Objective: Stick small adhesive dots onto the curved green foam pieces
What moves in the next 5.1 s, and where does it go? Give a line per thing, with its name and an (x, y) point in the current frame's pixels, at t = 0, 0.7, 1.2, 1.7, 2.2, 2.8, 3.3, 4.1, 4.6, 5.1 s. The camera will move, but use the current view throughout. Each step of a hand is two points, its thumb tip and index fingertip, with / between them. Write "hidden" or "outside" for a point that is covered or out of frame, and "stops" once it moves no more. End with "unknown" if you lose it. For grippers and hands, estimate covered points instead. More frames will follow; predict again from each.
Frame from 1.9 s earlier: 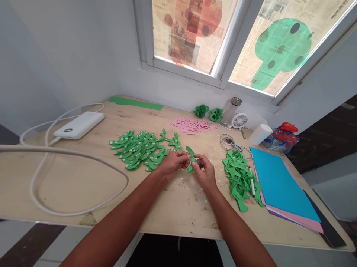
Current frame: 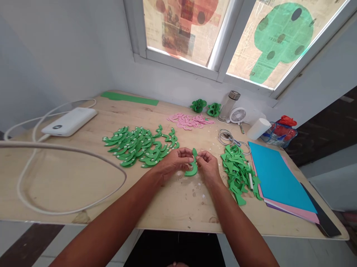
curved green foam piece: (194, 164) (191, 167) (190, 167) (190, 167) (196, 161) (197, 160) (199, 161) (202, 157) stops
left hand: (196, 160)/(194, 156) (192, 153)/(190, 149) (192, 155)/(189, 153) (192, 153)/(190, 151) (196, 158)/(195, 158) (198, 162)/(198, 156) (199, 162)/(199, 156) (200, 170)/(199, 164) (197, 166)/(198, 160) (169, 146)/(170, 145)
right hand: (195, 158)/(197, 157) (192, 160)/(194, 160) (191, 161)/(192, 161) (192, 160)/(193, 160) (198, 156)/(199, 156) (199, 155)/(200, 156) (200, 155)/(200, 156) (205, 153)/(205, 153) (202, 154)/(202, 155) (202, 153)/(202, 154)

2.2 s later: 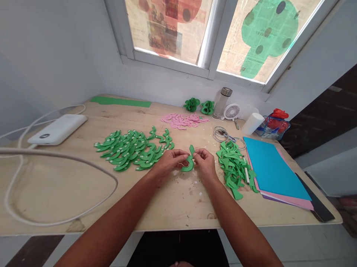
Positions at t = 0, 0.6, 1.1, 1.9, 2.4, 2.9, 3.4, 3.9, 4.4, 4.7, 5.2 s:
curved green foam piece: (190, 159) (191, 159) (193, 159) (197, 155) (197, 154) stops
curved green foam piece: hidden hidden hidden hidden hidden hidden hidden hidden (181, 140) (191, 147) (193, 151)
left hand: (190, 157)/(190, 156) (192, 160)/(192, 155) (193, 160)/(193, 154) (194, 168)/(194, 162) (192, 164)/(193, 158) (163, 147)/(164, 146) (148, 148)/(156, 146) (151, 147)/(150, 148) (178, 143)/(179, 145) (185, 153)/(188, 156) (189, 158)/(192, 160)
right hand: (193, 154)/(194, 154) (193, 154)/(194, 155) (194, 153)/(195, 154) (199, 150)/(199, 151) (196, 152)/(196, 153) (197, 151)/(197, 152) (196, 152)/(196, 153) (197, 152)/(196, 154) (199, 151)/(200, 150) stops

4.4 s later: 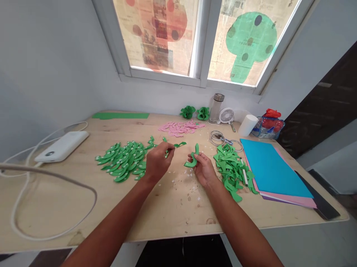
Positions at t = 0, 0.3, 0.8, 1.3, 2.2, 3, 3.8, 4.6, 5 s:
curved green foam piece: (195, 157) (194, 157) (194, 158) (193, 158) (189, 160) (188, 161) stops
curved green foam piece: (175, 147) (185, 153) (188, 156) (190, 156) (178, 158) (186, 160) stops
left hand: (172, 150)/(174, 152) (180, 159)/(184, 161) (184, 164)/(188, 165) (181, 161)/(183, 161) (176, 158)/(174, 161) (186, 161)/(183, 164) stops
right hand: (194, 155)/(195, 155) (193, 155)/(194, 154) (193, 155)/(194, 155) (193, 155)/(194, 154) (188, 158)/(188, 159) (186, 159)/(186, 159) stops

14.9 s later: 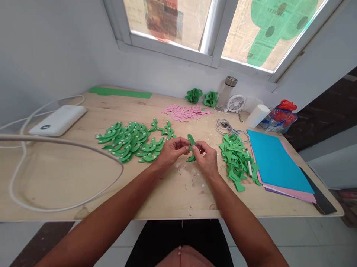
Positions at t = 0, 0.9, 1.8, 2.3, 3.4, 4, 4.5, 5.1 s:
curved green foam piece: (192, 150) (194, 153) (192, 154) (190, 155) (191, 158) stops
curved green foam piece: (192, 148) (193, 151) (191, 153) (189, 154) (190, 156) stops
left hand: (193, 148)/(191, 147) (194, 153)/(194, 151) (194, 148)/(190, 144) (192, 146)/(189, 146) (190, 143)/(187, 147) (187, 140)/(186, 145) stops

